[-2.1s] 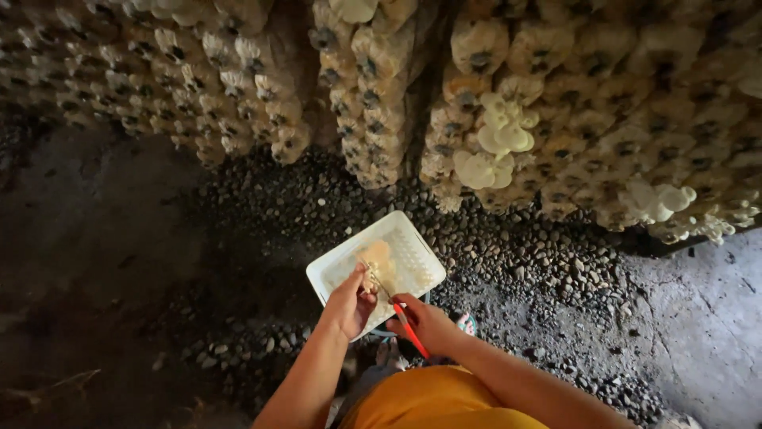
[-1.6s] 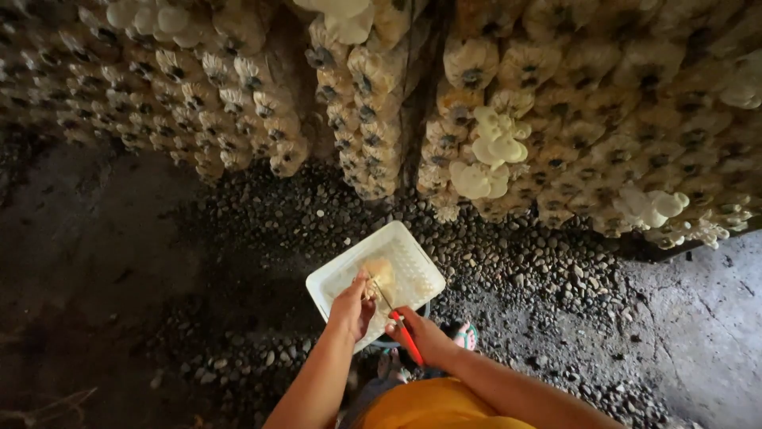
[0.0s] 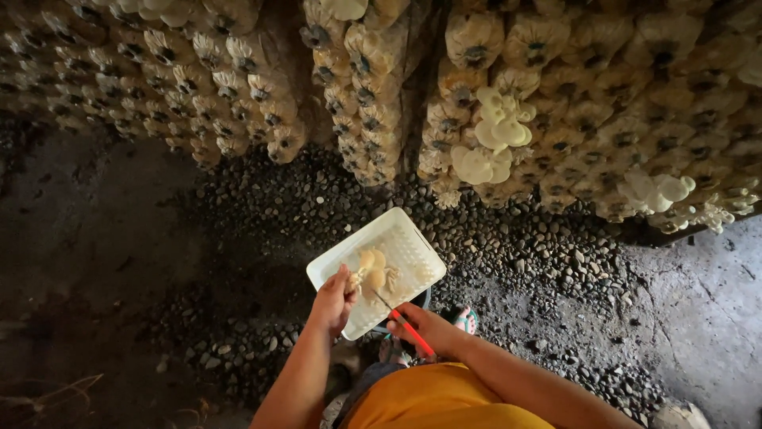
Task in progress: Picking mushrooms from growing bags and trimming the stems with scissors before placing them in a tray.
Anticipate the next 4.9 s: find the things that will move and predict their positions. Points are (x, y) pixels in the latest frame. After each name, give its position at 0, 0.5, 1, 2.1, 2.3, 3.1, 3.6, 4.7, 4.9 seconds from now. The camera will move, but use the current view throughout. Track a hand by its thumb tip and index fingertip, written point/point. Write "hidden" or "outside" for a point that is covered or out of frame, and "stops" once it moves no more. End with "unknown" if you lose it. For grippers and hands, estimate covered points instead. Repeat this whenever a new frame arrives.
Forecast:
red-handled scissors: (395, 315) (397, 306) (397, 306) (394, 313) (395, 308) (387, 294) (391, 292) (391, 304) (390, 304)
small oyster mushroom cluster: (356, 280) (367, 280) (371, 279) (353, 271) (357, 270) (364, 270) (353, 274) (349, 256) (348, 255)
left hand: (343, 265)/(350, 283) (357, 267)/(360, 286) (363, 265)/(371, 280) (333, 263)/(346, 266) (337, 261)/(347, 263) (350, 260)/(364, 273) (336, 261)/(352, 270) (332, 247)/(344, 248) (329, 247)/(343, 248)
right hand: (388, 322)/(391, 322) (385, 309)/(391, 318) (383, 307)/(393, 316) (389, 319)/(383, 326) (389, 314)/(383, 319) (379, 306)/(383, 294) (386, 296)/(395, 306) (387, 309)/(377, 312) (385, 309)/(375, 312)

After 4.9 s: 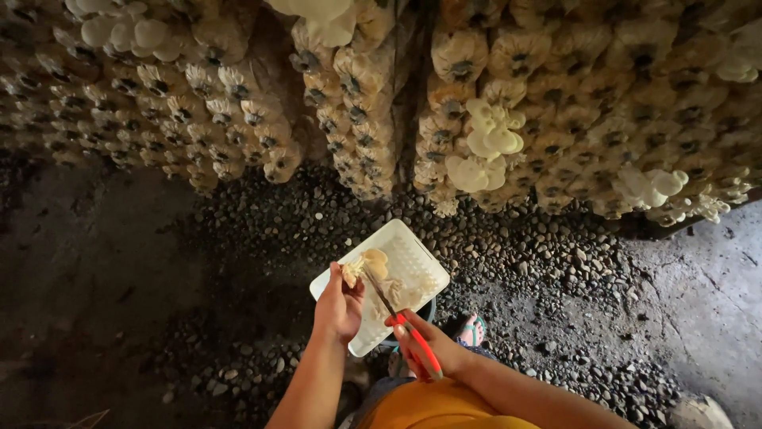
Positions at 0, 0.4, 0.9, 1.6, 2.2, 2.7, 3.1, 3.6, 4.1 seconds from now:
red-handled scissors: (398, 319) (398, 317) (396, 326) (395, 326) (397, 323) (391, 313) (388, 317) (431, 303) (534, 347)
small oyster mushroom cluster: (352, 272) (349, 273) (351, 272) (352, 273) (350, 274) (359, 287) (358, 292) (347, 329) (419, 378)
left hand: (333, 265)/(346, 265) (331, 266)/(346, 264) (331, 268)/(346, 265) (330, 272)/(345, 268) (329, 273)/(342, 268) (346, 275)/(357, 273) (358, 283)/(352, 287) (343, 318)/(343, 323) (425, 373)/(409, 360)
right hand: (393, 324)/(383, 328) (395, 323)/(384, 325) (392, 334)/(383, 334) (393, 341)/(387, 335) (393, 330)/(383, 331) (389, 326)/(390, 310) (384, 320)/(392, 339) (426, 306)/(436, 325) (533, 344)/(521, 359)

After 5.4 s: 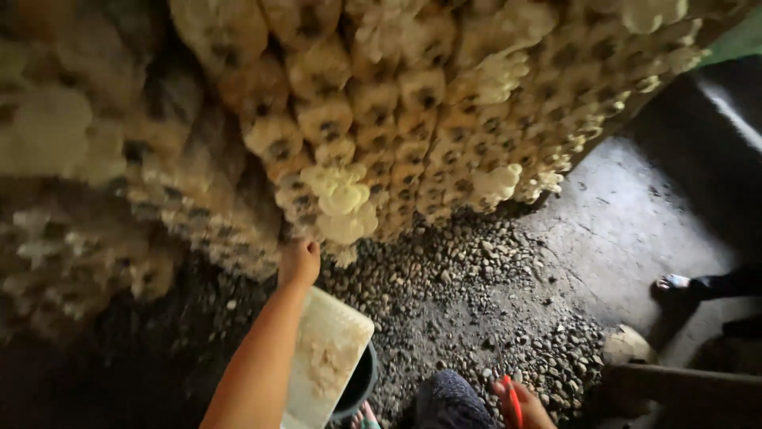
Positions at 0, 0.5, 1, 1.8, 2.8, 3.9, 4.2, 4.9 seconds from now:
red-handled scissors: (507, 384) hidden hidden (412, 258) (363, 241) (367, 228) (391, 225) (434, 319)
large oyster mushroom cluster: (346, 225) (350, 229) (356, 238) (352, 240) (348, 242) (345, 252) (368, 270) (350, 289)
left hand: (315, 245)/(315, 255) (341, 214)/(339, 219) (345, 226)/(342, 231) (346, 231)/(340, 235) (346, 235)/(337, 240) (351, 243)/(339, 250) (361, 265)/(350, 272) (340, 300)/(338, 300)

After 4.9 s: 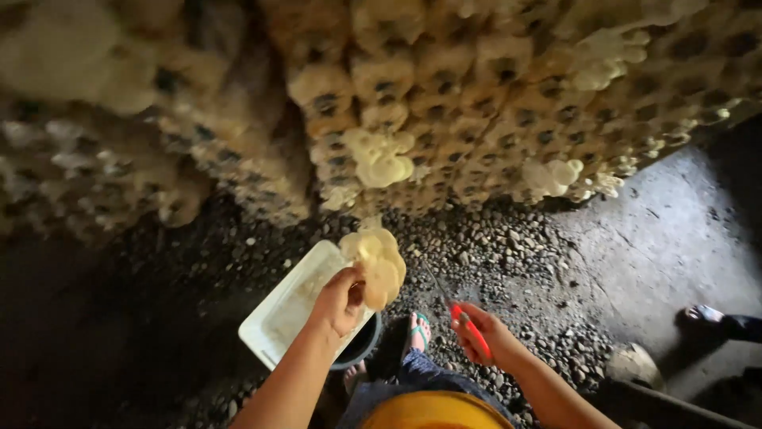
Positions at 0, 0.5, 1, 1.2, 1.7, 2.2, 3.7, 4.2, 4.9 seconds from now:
red-handled scissors: (456, 311) (385, 341) (337, 379) (335, 384) (333, 383) (342, 363) (323, 352) (301, 382) (300, 379)
large oyster mushroom cluster: (375, 265) (298, 291) (276, 305) (268, 312) (269, 315) (266, 301) (255, 319) (265, 324) (264, 314)
left hand: (362, 272)/(361, 271) (290, 298)/(295, 301) (275, 318)/(280, 315) (269, 327)/(273, 319) (281, 335)/(279, 327) (273, 318)/(276, 306) (259, 334)/(270, 320) (276, 334)/(271, 336) (274, 324)/(273, 320)
right hand: (457, 323)/(446, 313) (382, 368)/(373, 339) (332, 410)/(328, 375) (327, 415)/(329, 373) (330, 408)/(327, 365) (341, 381)/(339, 342) (311, 379)/(316, 339) (284, 389)/(293, 395) (288, 383)/(301, 399)

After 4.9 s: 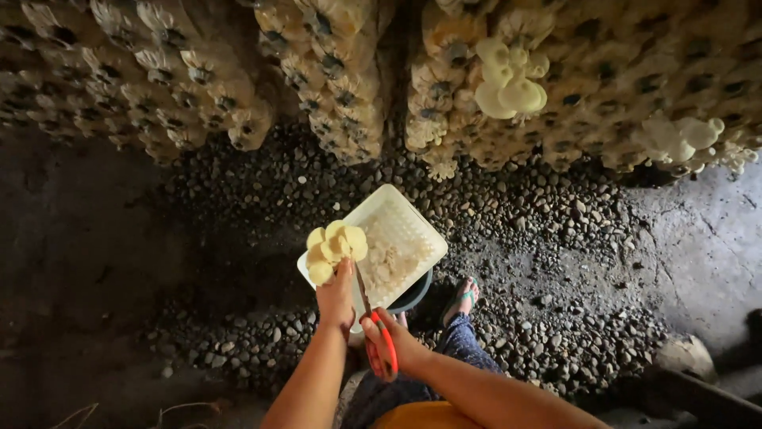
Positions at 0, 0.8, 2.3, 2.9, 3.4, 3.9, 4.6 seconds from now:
red-handled scissors: (371, 317) (390, 312) (380, 326) (382, 319) (382, 318) (386, 315) (394, 312)
large oyster mushroom cluster: (335, 249) (344, 245) (339, 251) (342, 250) (343, 249) (345, 249) (350, 248)
left hand: (346, 260)/(342, 256) (349, 260)/(349, 258) (347, 265)/(350, 262) (347, 267)/(352, 261) (346, 266)/(352, 259) (350, 266)/(359, 261) (358, 263)/(365, 258)
right hand: (361, 319)/(371, 336) (386, 329)/(386, 312) (368, 333)/(378, 338) (373, 323)/(379, 317) (371, 326)/(376, 330) (379, 323)/(387, 312) (387, 316)/(399, 301)

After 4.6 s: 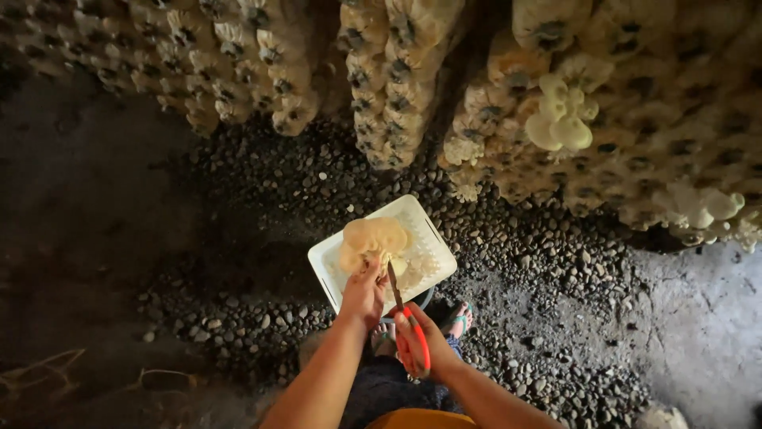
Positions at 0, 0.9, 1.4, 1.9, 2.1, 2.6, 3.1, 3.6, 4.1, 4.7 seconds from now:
left hand: (378, 258)/(384, 255) (370, 258)/(377, 255) (370, 257)/(377, 254) (368, 257)/(373, 255) (370, 259)/(373, 254) (375, 261)/(377, 255) (371, 261)/(372, 253) (370, 264)/(371, 258) (376, 261)/(380, 259) (367, 262)/(370, 261)
right hand: (399, 314)/(409, 303) (393, 322)/(394, 318) (396, 318)/(396, 318) (396, 322)/(397, 320) (394, 324)/(395, 318) (391, 322)/(397, 321) (392, 324)/(398, 316) (394, 321)/(411, 301) stops

